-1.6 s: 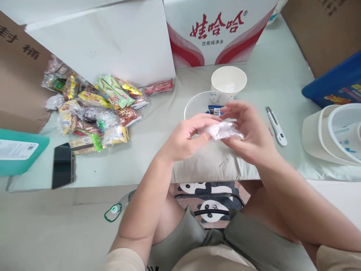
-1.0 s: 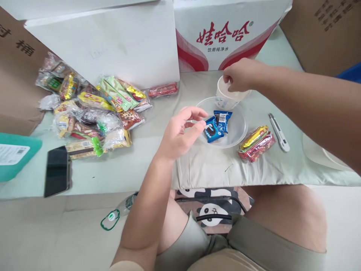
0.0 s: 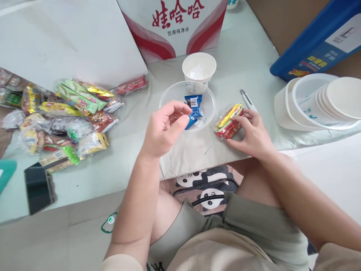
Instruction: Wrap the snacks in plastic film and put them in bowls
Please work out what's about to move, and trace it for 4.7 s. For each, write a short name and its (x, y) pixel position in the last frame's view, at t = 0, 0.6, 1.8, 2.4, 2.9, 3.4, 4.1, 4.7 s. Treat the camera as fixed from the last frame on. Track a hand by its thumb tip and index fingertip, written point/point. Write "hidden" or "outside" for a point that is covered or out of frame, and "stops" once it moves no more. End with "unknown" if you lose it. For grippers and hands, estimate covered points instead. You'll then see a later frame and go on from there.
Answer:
bundle of yellow, green and red snack bars: (229, 122) (225, 125) (152, 102) (136, 100) (159, 101) (169, 105) (139, 104) (171, 106)
sheet of clear plastic film: (229, 122) (236, 111) (145, 80) (124, 80) (162, 81) (171, 83) (127, 81) (181, 119)
white utility knife: (248, 102) hidden (184, 113) (211, 132) (227, 119) (195, 125) (242, 118) hidden
left hand: (188, 118)/(190, 115) (228, 144)/(228, 119) (144, 100)/(158, 76) (136, 89)/(145, 74) (184, 125)/(172, 81) (181, 121)/(146, 71) (130, 100)/(132, 81) (173, 107)/(142, 73)
right hand: (226, 139)/(230, 120) (243, 108)/(221, 121) (181, 128)/(185, 123) (205, 137)/(208, 135) (210, 128)/(193, 113) (186, 118)/(195, 141) (242, 130)/(239, 126) (200, 116)/(201, 119)

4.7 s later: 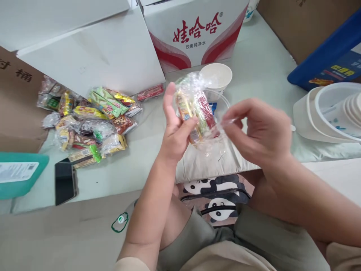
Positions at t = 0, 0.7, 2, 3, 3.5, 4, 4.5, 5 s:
bundle of yellow, green and red snack bars: (195, 111) (199, 121) (200, 134) (206, 125) (212, 119) (209, 127) (219, 122) (240, 92)
sheet of clear plastic film: (206, 124) (207, 117) (223, 173) (217, 111) (221, 100) (216, 124) (208, 128) (140, 143)
left hand: (196, 113)/(168, 81) (200, 109)/(177, 85) (199, 116)/(212, 114) (196, 104)/(209, 107) (200, 110)/(221, 112) (204, 104)/(213, 96) (204, 124)/(203, 95) (114, 109)/(131, 79)
right hand: (223, 122)/(224, 125) (227, 130)/(231, 114) (250, 94)/(244, 94) (220, 127)/(214, 121) (210, 138)/(204, 147) (202, 139)/(210, 109) (212, 136)/(214, 105) (228, 106)/(229, 83)

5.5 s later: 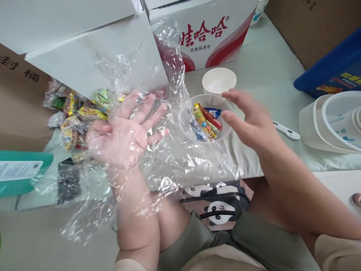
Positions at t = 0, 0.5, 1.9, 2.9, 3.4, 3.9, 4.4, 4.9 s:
sheet of clear plastic film: (149, 143) (189, 142) (200, 126) (218, 144) (211, 151) (217, 139) (239, 139) (217, 145)
left hand: (119, 127)/(140, 93) (170, 147)/(193, 125) (135, 93)/(155, 112) (175, 139)/(178, 136) (180, 164)/(179, 148) (164, 143)/(156, 124) (159, 150)/(148, 137) (163, 114)/(155, 114)
right hand: (216, 117)/(216, 98) (234, 110)/(219, 111) (260, 108)/(248, 123) (264, 136)/(277, 105) (258, 137)/(253, 134) (260, 145)/(270, 116) (304, 134)/(300, 134) (265, 132)/(275, 117)

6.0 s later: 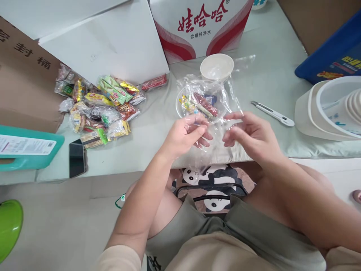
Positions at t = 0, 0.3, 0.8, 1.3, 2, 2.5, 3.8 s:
sheet of clear plastic film: (213, 109) (214, 118) (211, 147) (209, 127) (220, 128) (212, 127) (222, 48)
left hand: (214, 129)/(208, 128) (207, 132)/(203, 129) (187, 138)/(199, 136) (193, 119)/(185, 101) (204, 128)/(202, 121) (200, 131)/(193, 124) (166, 89)/(170, 94)
right hand: (221, 129)/(221, 126) (224, 127)/(220, 125) (233, 129)/(229, 132) (223, 128)/(227, 122) (225, 125)/(229, 122) (223, 129)/(231, 126) (229, 67)/(224, 63)

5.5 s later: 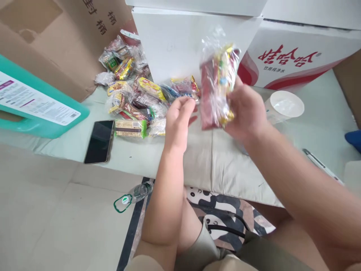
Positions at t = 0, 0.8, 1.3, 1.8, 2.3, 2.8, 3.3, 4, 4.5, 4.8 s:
white utility knife: (323, 166) (323, 166) (311, 164) outside outside (346, 150) outside (327, 153) (307, 165) (335, 131)
film-wrapped bundle of red, yellow and green snacks: hidden (282, 193) (300, 189) (333, 156) (311, 152) (310, 154) (298, 141) (310, 133) outside (285, 105)
left hand: (196, 97)/(197, 107) (291, 185)/(291, 173) (288, 179)/(320, 187) (333, 160)/(348, 164) (310, 146)/(312, 145) (324, 176)/(331, 144) (285, 163)/(305, 151) (309, 163)/(314, 149) (355, 151)/(358, 117) (278, 127)/(260, 101)

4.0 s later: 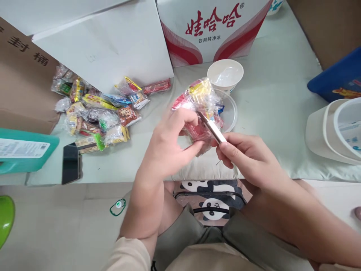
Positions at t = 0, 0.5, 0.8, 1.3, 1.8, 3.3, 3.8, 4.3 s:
white utility knife: (213, 129) (207, 144) (266, 94) (274, 116) stops
film-wrapped bundle of red, yellow and green snacks: (197, 113) (130, 93) (126, 102) (207, 158) (210, 139) (216, 117) (213, 135) (229, 133)
left hand: (208, 142)/(198, 130) (169, 134)/(119, 109) (143, 121)/(109, 104) (200, 176)/(209, 119) (212, 139)/(202, 104) (203, 119)/(205, 122) (205, 120)/(205, 117) (208, 116)/(213, 118)
right hand: (213, 143)/(218, 158) (208, 153)/(213, 163) (257, 111)/(260, 116) (224, 135)/(224, 115) (248, 109)/(243, 106) (203, 157)/(187, 153) (213, 142)/(207, 133) (245, 116)/(244, 105)

